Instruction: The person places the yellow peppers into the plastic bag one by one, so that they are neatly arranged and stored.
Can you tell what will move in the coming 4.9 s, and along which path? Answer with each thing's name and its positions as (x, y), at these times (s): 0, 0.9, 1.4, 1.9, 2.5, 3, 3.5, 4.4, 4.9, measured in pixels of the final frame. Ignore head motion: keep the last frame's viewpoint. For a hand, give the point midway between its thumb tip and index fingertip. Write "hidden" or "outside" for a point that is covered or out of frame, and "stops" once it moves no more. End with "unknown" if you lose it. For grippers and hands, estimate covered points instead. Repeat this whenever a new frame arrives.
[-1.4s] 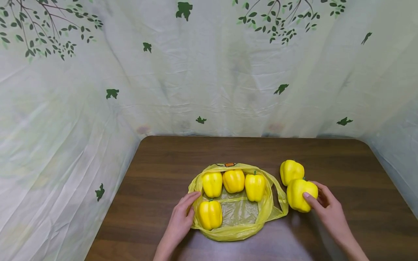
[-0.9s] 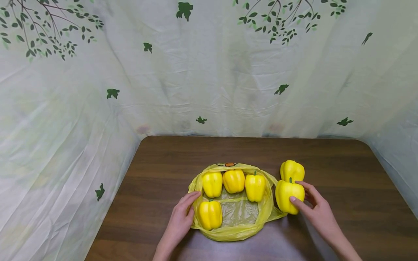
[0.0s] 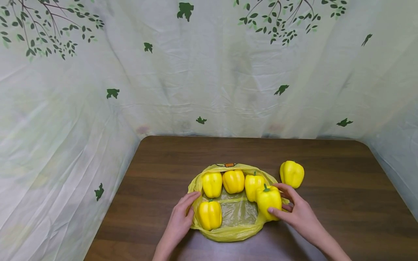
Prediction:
yellow bell pepper: (269, 203) (251, 205) (243, 206) (237, 209) (233, 210) stops
right hand: (264, 195) (247, 201) (240, 202) (234, 204) (230, 204) (231, 203) (232, 205) (255, 201) (275, 193)

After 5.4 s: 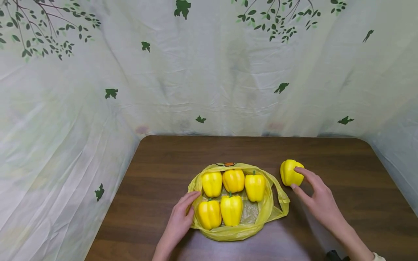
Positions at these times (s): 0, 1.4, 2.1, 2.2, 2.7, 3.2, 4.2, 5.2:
yellow bell pepper: (292, 173) (292, 173) (290, 172) (290, 173) (293, 172) (297, 174) (287, 186) (272, 203)
right hand: (287, 178) (289, 166) (288, 167) (288, 167) (292, 168) (297, 170) (285, 181) (269, 195)

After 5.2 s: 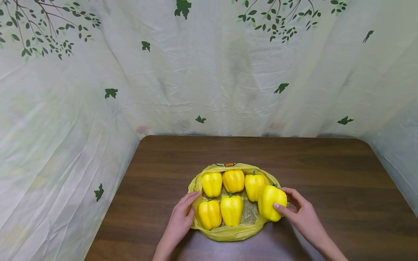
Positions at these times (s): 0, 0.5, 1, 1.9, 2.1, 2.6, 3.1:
yellow bell pepper: (272, 203) (265, 210) (260, 212) (254, 212) stops
right hand: (269, 195) (261, 203) (256, 205) (250, 205) stops

